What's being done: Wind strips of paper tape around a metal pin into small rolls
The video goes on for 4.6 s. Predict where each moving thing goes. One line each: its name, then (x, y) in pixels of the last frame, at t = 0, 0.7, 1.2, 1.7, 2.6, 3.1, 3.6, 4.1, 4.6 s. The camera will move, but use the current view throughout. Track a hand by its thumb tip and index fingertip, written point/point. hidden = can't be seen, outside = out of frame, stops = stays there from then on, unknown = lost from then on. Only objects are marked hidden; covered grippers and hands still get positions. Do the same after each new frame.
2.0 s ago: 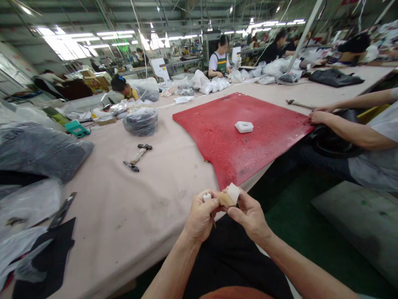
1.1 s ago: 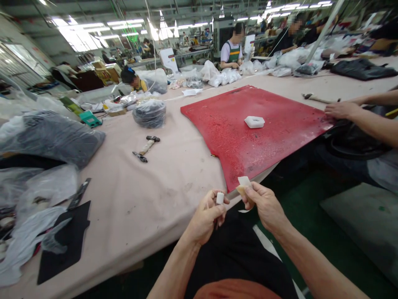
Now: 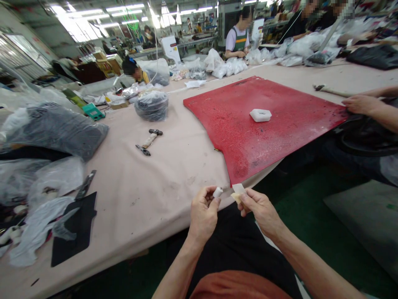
metal pin with white tape roll: (216, 194) (215, 196) (218, 194) (221, 194) (226, 194) (229, 195) (230, 192) (226, 196) (227, 199)
strip of white paper tape: (238, 194) (233, 196) (229, 202) (228, 207) (226, 210) (230, 211) (231, 204) (227, 204) (225, 205)
left hand: (220, 197)/(219, 190) (215, 194)/(216, 192) (222, 199)/(217, 191) (220, 197)/(213, 187) (217, 199)/(218, 189) (220, 199)/(222, 188) (225, 197)/(229, 198) (231, 204)/(229, 198) (228, 202)/(230, 201)
right hand: (240, 193)/(238, 203) (236, 197)/(234, 207) (232, 201)/(227, 206) (231, 204)/(228, 210) (226, 204)/(219, 201) (228, 195)/(223, 201) (233, 194)/(226, 192) (227, 202)/(223, 191) (230, 204)/(223, 197)

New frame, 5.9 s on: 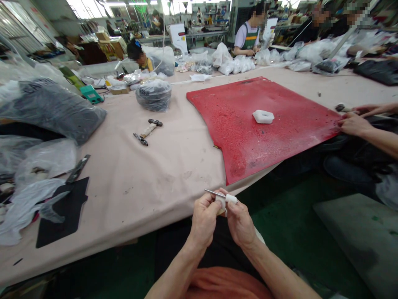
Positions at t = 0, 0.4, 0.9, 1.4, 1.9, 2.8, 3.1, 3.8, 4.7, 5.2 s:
metal pin with white tape roll: (226, 197) (224, 198) (224, 198) (229, 196) (225, 200) (227, 204) (228, 205) (225, 210) stops
strip of white paper tape: (221, 205) (221, 211) (225, 210) (225, 212) (224, 213) (226, 214) (226, 216) (220, 216) (224, 227) (222, 242)
left hand: (223, 202)/(226, 198) (222, 195)/(224, 198) (224, 201)/(227, 201) (223, 201)/(223, 207) (223, 201)/(224, 205) (226, 205)/(227, 206) (227, 208)/(228, 210) (220, 212)/(223, 210) (223, 215)/(221, 222) (219, 211)/(217, 226)
right hand: (229, 202)/(221, 191) (225, 206)/(222, 189) (226, 203)/(225, 199) (233, 195)/(228, 201) (230, 200)/(226, 204) (230, 207)/(228, 202) (230, 209)/(229, 205) (229, 212)/(226, 211) (229, 216)/(230, 212) (230, 220)/(225, 214)

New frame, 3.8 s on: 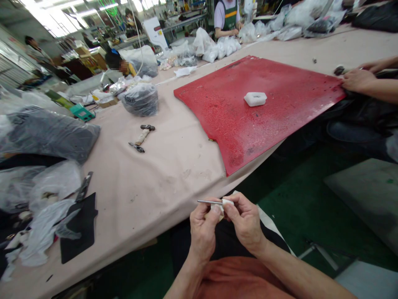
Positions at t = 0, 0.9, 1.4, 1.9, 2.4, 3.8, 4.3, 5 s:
strip of white paper tape: (218, 210) (223, 220) (223, 236) (221, 228) (223, 223) (225, 236) (225, 235) (225, 240)
left hand: (217, 206)/(220, 203) (221, 209)/(221, 215) (215, 206)/(217, 220) (217, 205)/(215, 217) (216, 205)/(219, 217) (216, 214)/(219, 221) (218, 212)/(220, 228) (217, 212)/(218, 225)
right hand: (225, 205)/(224, 204) (227, 208)/(226, 205) (229, 212)/(222, 208) (225, 214)/(221, 211) (221, 208)/(224, 219) (222, 210)/(225, 220) (222, 210)/(221, 217) (224, 209)/(219, 203)

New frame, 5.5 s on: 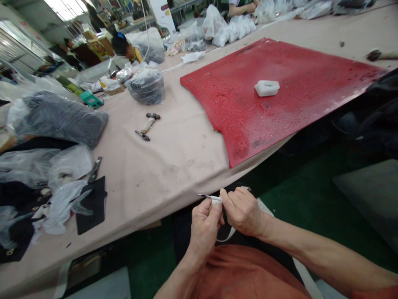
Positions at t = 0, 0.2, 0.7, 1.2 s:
strip of white paper tape: (229, 235) (228, 232) (219, 224) (216, 224)
left hand: (220, 201)/(219, 217) (216, 197)/(218, 216) (209, 195)/(210, 216) (212, 199)/(217, 216)
right hand: (225, 204)/(220, 191) (224, 203)/(219, 192) (214, 209)/(214, 212) (219, 201)/(222, 213)

